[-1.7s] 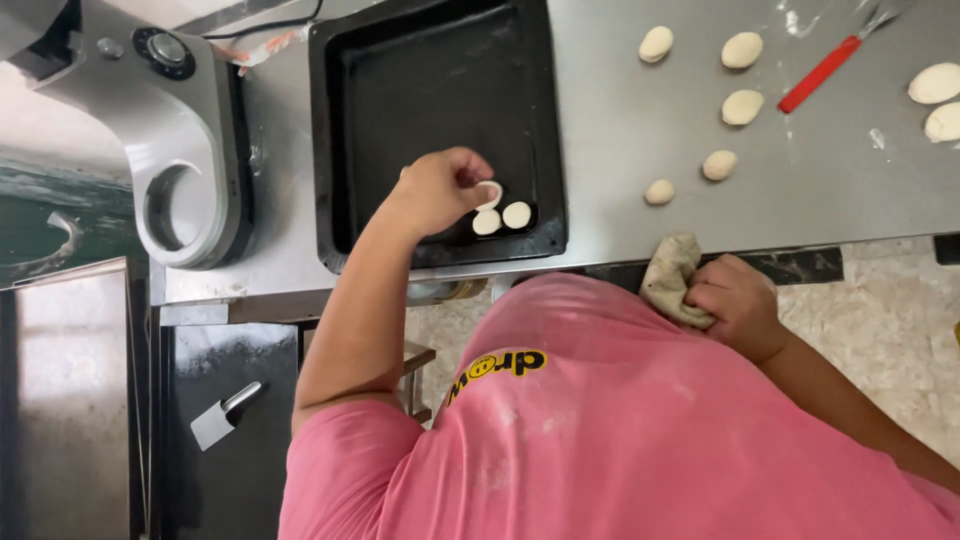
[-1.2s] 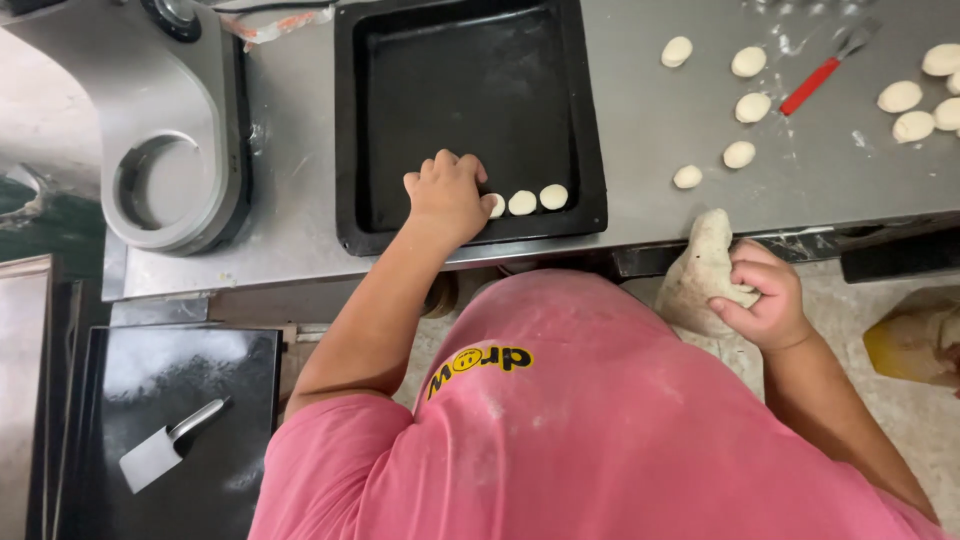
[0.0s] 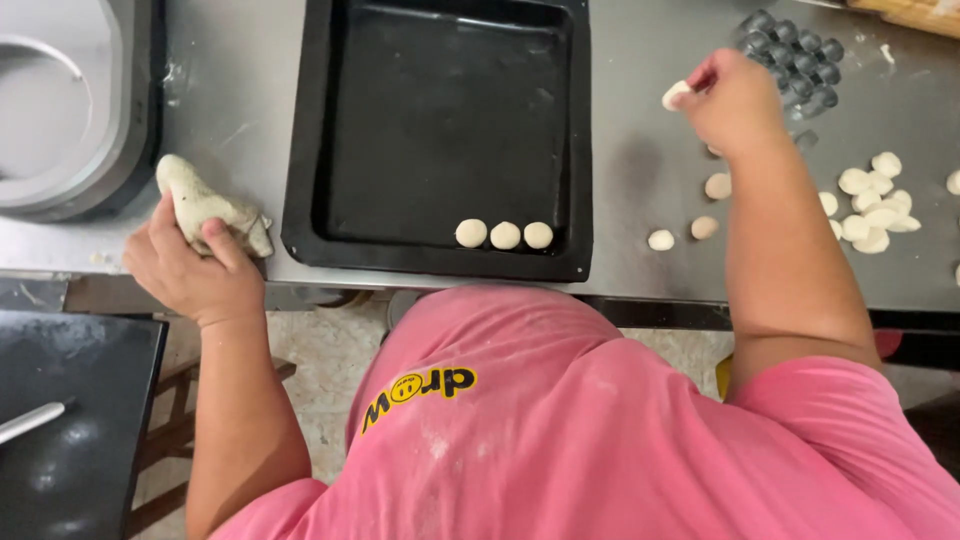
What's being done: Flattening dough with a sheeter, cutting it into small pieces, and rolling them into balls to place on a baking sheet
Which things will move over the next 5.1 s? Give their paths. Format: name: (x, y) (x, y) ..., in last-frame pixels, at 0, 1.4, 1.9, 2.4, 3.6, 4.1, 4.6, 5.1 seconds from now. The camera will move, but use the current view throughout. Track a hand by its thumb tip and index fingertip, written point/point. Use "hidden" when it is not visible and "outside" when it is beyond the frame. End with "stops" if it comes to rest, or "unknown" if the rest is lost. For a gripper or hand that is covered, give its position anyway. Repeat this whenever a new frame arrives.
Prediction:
small dough disc: (677, 96) (432, 236) stops
small dough disc: hidden (714, 147) (404, 210) (396, 229) stops
small dough disc: (718, 186) (718, 186) (718, 186) (718, 186) (360, 219) (353, 229) stops
right hand: (668, 98)/(688, 92) (714, 146)/(724, 139) (415, 214)/(401, 188) (509, 153)/(498, 125) (360, 214)/(347, 205) (462, 173)/(461, 153) (717, 220)/(719, 211) (689, 231)/(698, 217)

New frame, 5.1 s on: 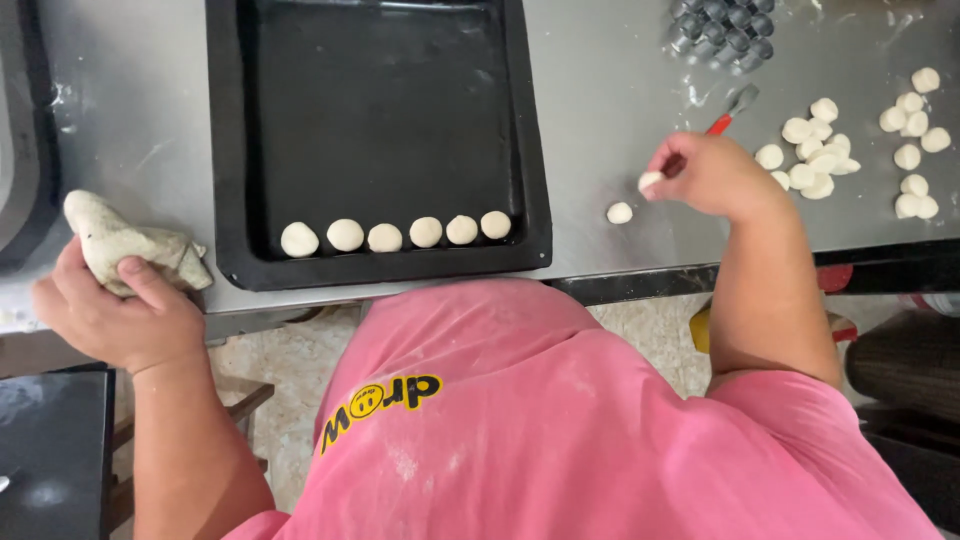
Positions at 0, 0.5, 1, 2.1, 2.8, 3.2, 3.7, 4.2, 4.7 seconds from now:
beige cloth: (132, 247) (129, 241) (128, 237) (127, 252) (144, 238) (149, 235) (151, 241) (115, 272) (115, 272)
small dough disc: (651, 183) (493, 180) (495, 182) (492, 197) stops
small dough disc: (619, 213) (619, 213) (619, 213) (624, 227) (466, 201) (458, 202) stops
small dough disc: (770, 156) (770, 156) (770, 156) (770, 156) (770, 156) (770, 156) (770, 156) (770, 156) (744, 159)
left hand: (123, 262)/(85, 241) (117, 262)/(78, 235) (113, 255)/(79, 229) (116, 274)/(81, 245) (156, 253)/(91, 232) (149, 251)/(95, 228) (131, 245)/(82, 236) (607, 199)/(616, 166) (754, 162)/(737, 149)
right hand: (645, 196)/(653, 181) (497, 189)/(492, 174) (498, 185)/(495, 172) (619, 226)/(623, 218) (464, 200)/(468, 178) (458, 191)/(467, 184) (591, 193)/(620, 197) (762, 231)/(774, 251) (772, 230)/(782, 255)

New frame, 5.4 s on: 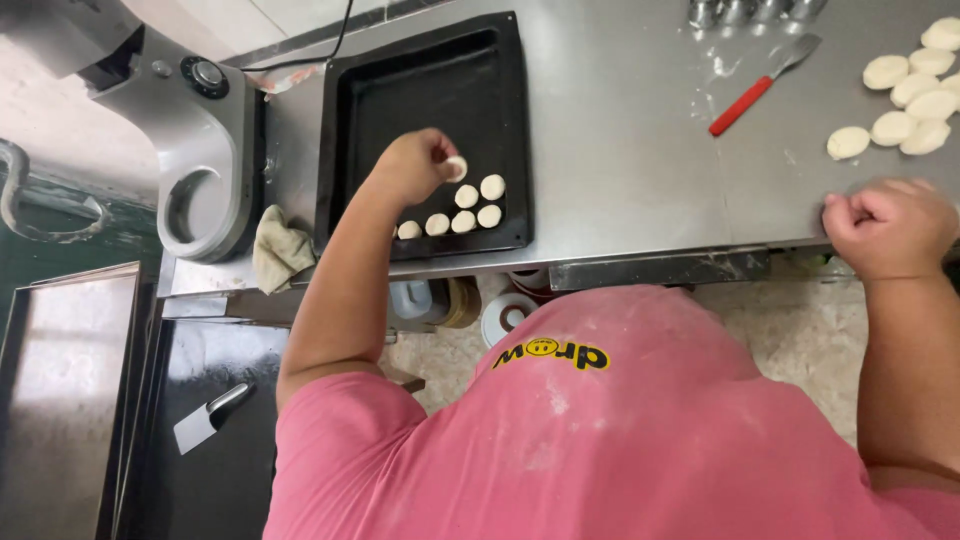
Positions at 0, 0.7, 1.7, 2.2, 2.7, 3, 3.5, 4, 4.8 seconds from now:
small dough disc: (453, 168) (440, 192) stops
small dough disc: (847, 143) (847, 143) (861, 128) (485, 137) (402, 202) (409, 200) (407, 204) stops
small dough disc: (926, 137) (926, 137) (926, 137) (926, 137) (926, 137) (926, 137) (935, 126) (649, 220) (384, 216)
left hand: (460, 165)/(455, 162) (442, 188)/(443, 188) (859, 141)/(845, 124) (495, 148)/(491, 130) (405, 202)/(404, 200) (408, 197)/(403, 180) (471, 206)/(478, 186) (645, 247)/(652, 213) (384, 222)/(382, 212)
right hand: (843, 194)/(865, 224) (845, 189)/(864, 211) (830, 189)/(854, 210) (842, 204)/(854, 221) (852, 189)/(868, 218) (914, 174)/(922, 191) (917, 128)/(944, 136) (653, 229)/(669, 200) unknown

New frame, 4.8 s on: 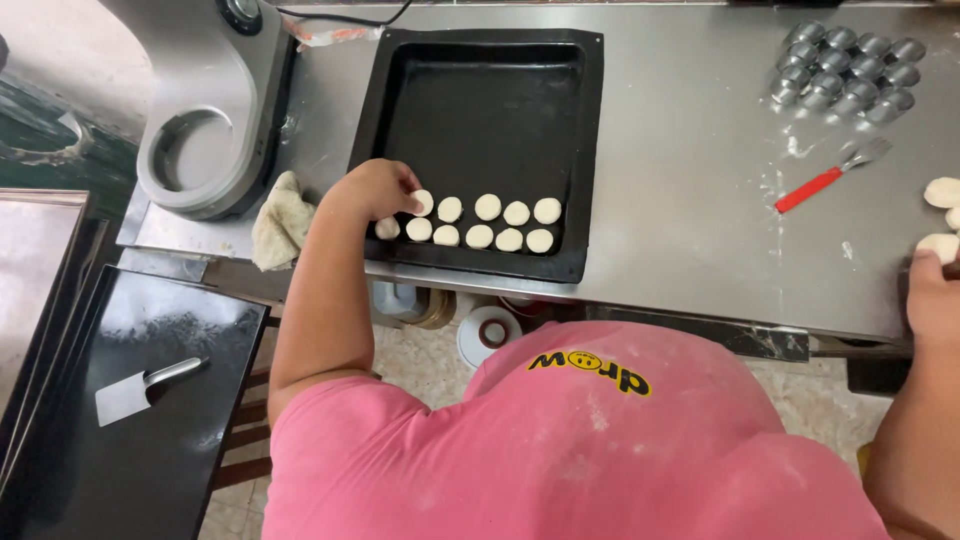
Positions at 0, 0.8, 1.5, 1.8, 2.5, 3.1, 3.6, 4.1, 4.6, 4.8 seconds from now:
black baking tray: (480, 150) (480, 150) (480, 150) (476, 141) (538, 154) (658, 179) stops
small dough disc: (478, 235) (478, 235) (478, 235) (478, 235) (569, 237) (677, 275) stops
small dough disc: (446, 235) (446, 235) (446, 235) (446, 235) (532, 241) (637, 274) stops
small dough disc: (418, 229) (418, 229) (418, 229) (418, 229) (500, 238) (603, 266) stops
small dough disc: (387, 228) (387, 228) (387, 228) (387, 228) (466, 242) (564, 261) stops
small dough disc: (547, 210) (547, 210) (547, 210) (547, 210) (639, 199) (759, 246) stops
small dough disc: (516, 213) (516, 213) (516, 213) (516, 213) (605, 209) (720, 250) stops
small dough disc: (487, 207) (487, 207) (487, 207) (487, 207) (572, 205) (683, 242) stops
small dough disc: (449, 208) (449, 208) (449, 208) (449, 208) (531, 212) (638, 242) stops
small dough disc: (420, 201) (419, 188) (419, 188) (419, 188) (494, 208) (598, 231) stops
small dough disc: hidden (636, 280) (393, 182) (392, 180) (463, 206) (566, 225) stops
small dough disc: outside outside outside outside outside (767, 200) (760, 212) stops
small dough disc: (943, 192) (943, 192) (943, 192) (943, 192) (943, 192) (943, 192) (943, 192) (948, 174) (854, 144) (748, 204)
left hand: (421, 208)/(418, 196) (639, 290)/(640, 271) (401, 179)/(394, 173) (394, 174)/(368, 136) (441, 203)/(411, 163) (525, 227)/(507, 179) (522, 230)/(517, 201) stops

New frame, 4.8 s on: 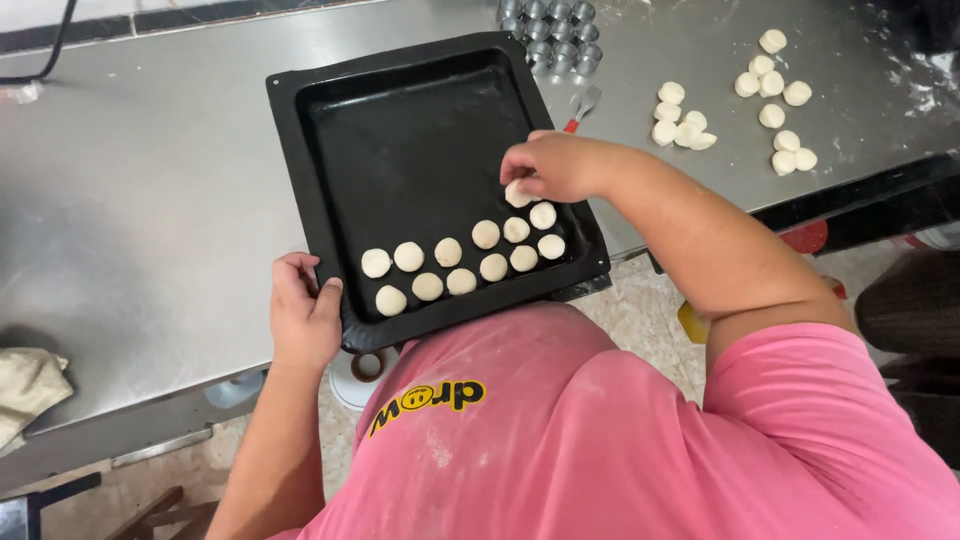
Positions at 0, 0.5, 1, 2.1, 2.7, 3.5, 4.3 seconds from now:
small dough disc: (663, 132) (663, 132) (659, 139) (517, 168) (471, 210) stops
small dough disc: (670, 93) (670, 93) (670, 93) (670, 93) (670, 93) (654, 82) (440, 216)
right hand: (522, 186)/(515, 180) (541, 147)/(538, 143) (673, 141)/(645, 137) (521, 179)/(518, 151) (543, 127)/(539, 117) (650, 92)/(661, 79) (450, 213)/(445, 201)

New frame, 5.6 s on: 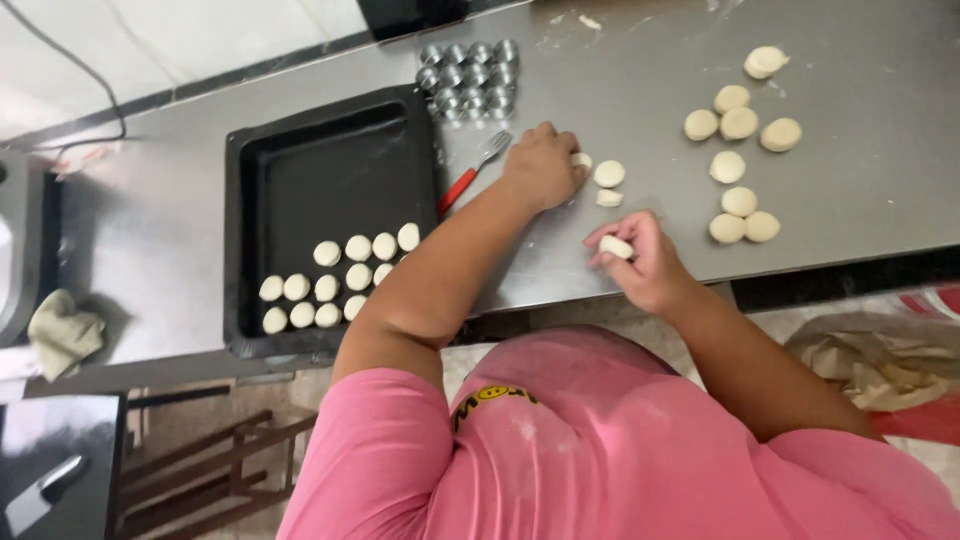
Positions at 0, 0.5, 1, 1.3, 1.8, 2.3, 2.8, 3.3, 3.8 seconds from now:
small dough disc: (581, 162) (356, 213) (287, 262) (295, 261) stops
small dough disc: (617, 247) (622, 239) (482, 280) (353, 272) (255, 271) stops
small dough disc: (609, 174) (609, 174) (609, 174) (609, 174) (609, 174) (609, 174) (606, 175) (426, 202) (430, 198)
left hand: (583, 172)/(571, 155) (366, 221)/(363, 208) (288, 265)/(293, 254) (259, 242)/(243, 220) (233, 253)/(226, 241) (225, 258)/(219, 245) (224, 261)/(219, 249) (233, 260)/(227, 252) (225, 262)/(219, 254)
right hand: (602, 257)/(620, 241) (634, 240)/(638, 228) (497, 285)/(509, 261) (364, 277)/(366, 249) (268, 270)/(260, 256) (464, 146)/(468, 132) (570, 179)/(590, 174) (396, 218)/(396, 201) (525, 152)/(547, 148)

